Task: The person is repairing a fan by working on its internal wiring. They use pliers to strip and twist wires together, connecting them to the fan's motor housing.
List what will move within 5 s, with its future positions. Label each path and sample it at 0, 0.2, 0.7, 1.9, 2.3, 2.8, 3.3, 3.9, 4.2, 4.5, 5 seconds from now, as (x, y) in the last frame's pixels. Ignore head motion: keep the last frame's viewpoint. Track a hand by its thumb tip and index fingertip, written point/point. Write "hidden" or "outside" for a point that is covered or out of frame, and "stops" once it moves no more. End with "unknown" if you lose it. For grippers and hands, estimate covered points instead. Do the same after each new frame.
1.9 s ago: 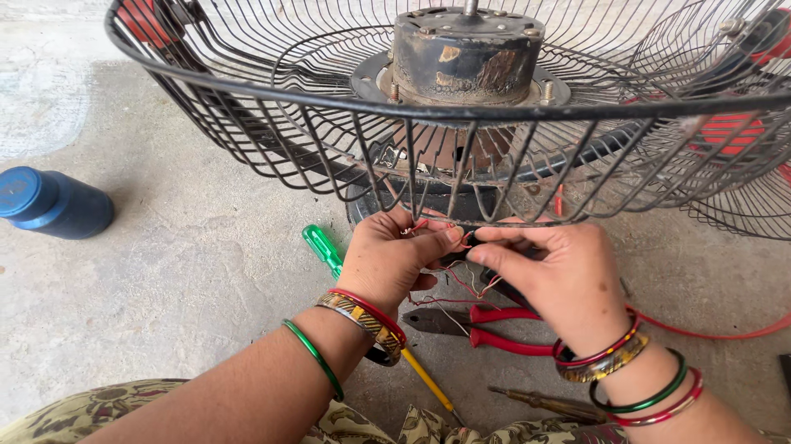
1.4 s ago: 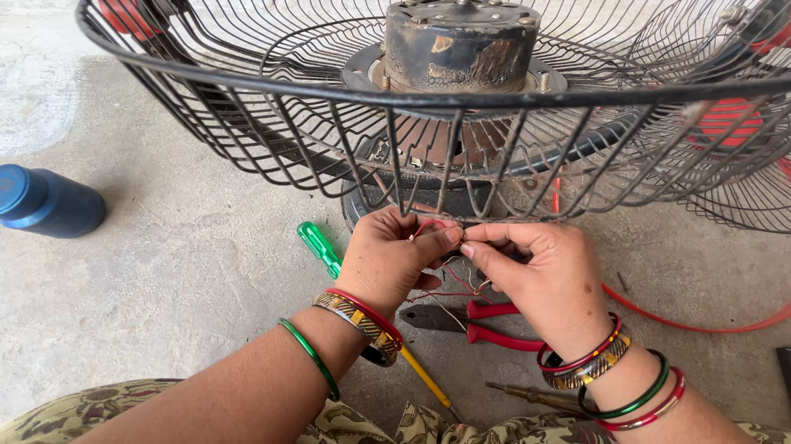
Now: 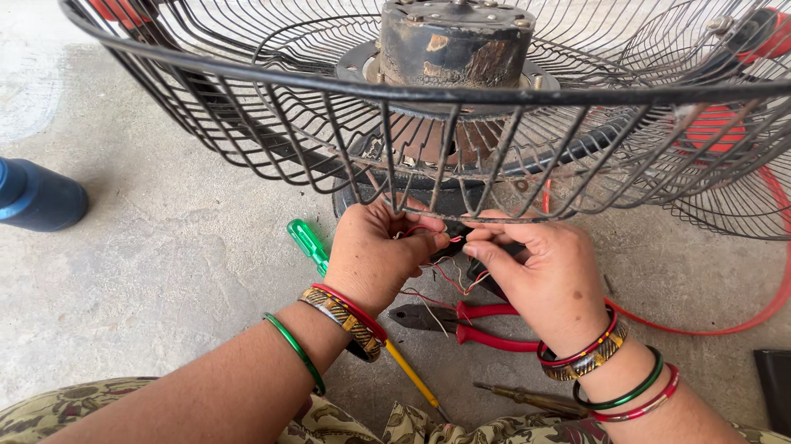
left hand: (443, 241)/(437, 229) (443, 238)/(438, 230) (434, 247)/(439, 229) (443, 238)/(444, 247) (435, 235)/(441, 241) (444, 241)/(439, 251) (445, 234)/(455, 231) (432, 244)/(437, 249) (439, 241)/(442, 250) (442, 254)/(451, 251) (437, 260)/(459, 250)
right hand: (473, 246)/(473, 228) (466, 253)/(461, 228) (467, 244)/(463, 233) (465, 246)/(465, 236) (465, 250)/(465, 228) (464, 245)/(469, 237) (477, 239)/(475, 239) (477, 244)/(463, 248) (463, 258)/(466, 237) (474, 259)/(474, 257) (479, 250)/(470, 275)

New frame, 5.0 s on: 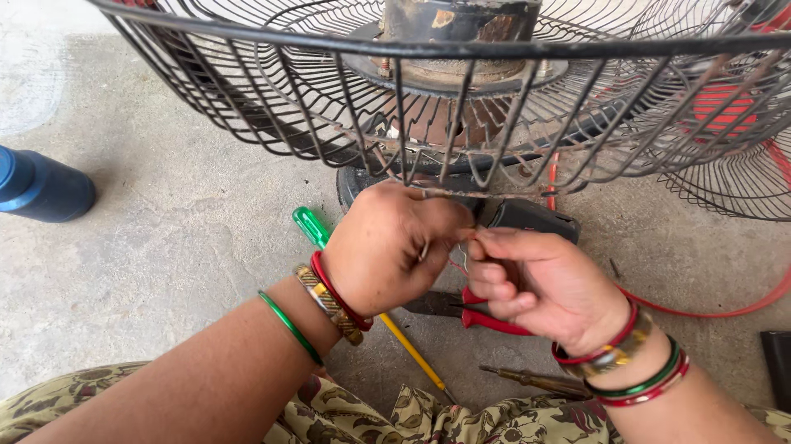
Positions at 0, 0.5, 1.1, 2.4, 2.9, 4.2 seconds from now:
thin red and white fan wires: (468, 243) (462, 231) (480, 226) (489, 214) (487, 216) (474, 217)
left hand: (446, 244)/(469, 234) (458, 215)/(458, 217) (457, 227)/(489, 206) (498, 196)/(485, 195) (489, 185)/(472, 221) (471, 187)/(468, 203)
right hand: (489, 236)/(479, 261) (482, 230)/(487, 212) (492, 203)/(480, 214) (515, 200)/(515, 189) (518, 203)/(516, 192) (496, 202)/(502, 197)

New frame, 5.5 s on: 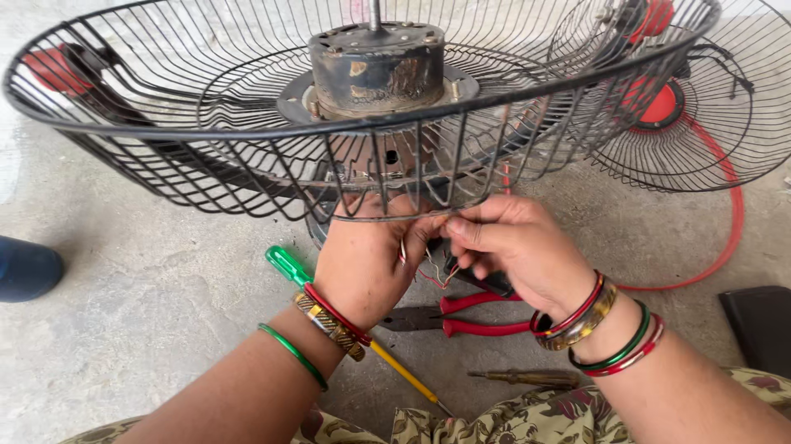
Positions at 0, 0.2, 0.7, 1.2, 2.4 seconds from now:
left hand: (438, 223)/(435, 217) (436, 239)/(433, 214) (427, 233)/(418, 229) (441, 235)/(448, 221) (426, 235)/(434, 231)
right hand: (461, 227)/(451, 232) (464, 226)/(459, 228) (460, 233)/(461, 209) (468, 215)/(468, 212) (463, 238)/(462, 226)

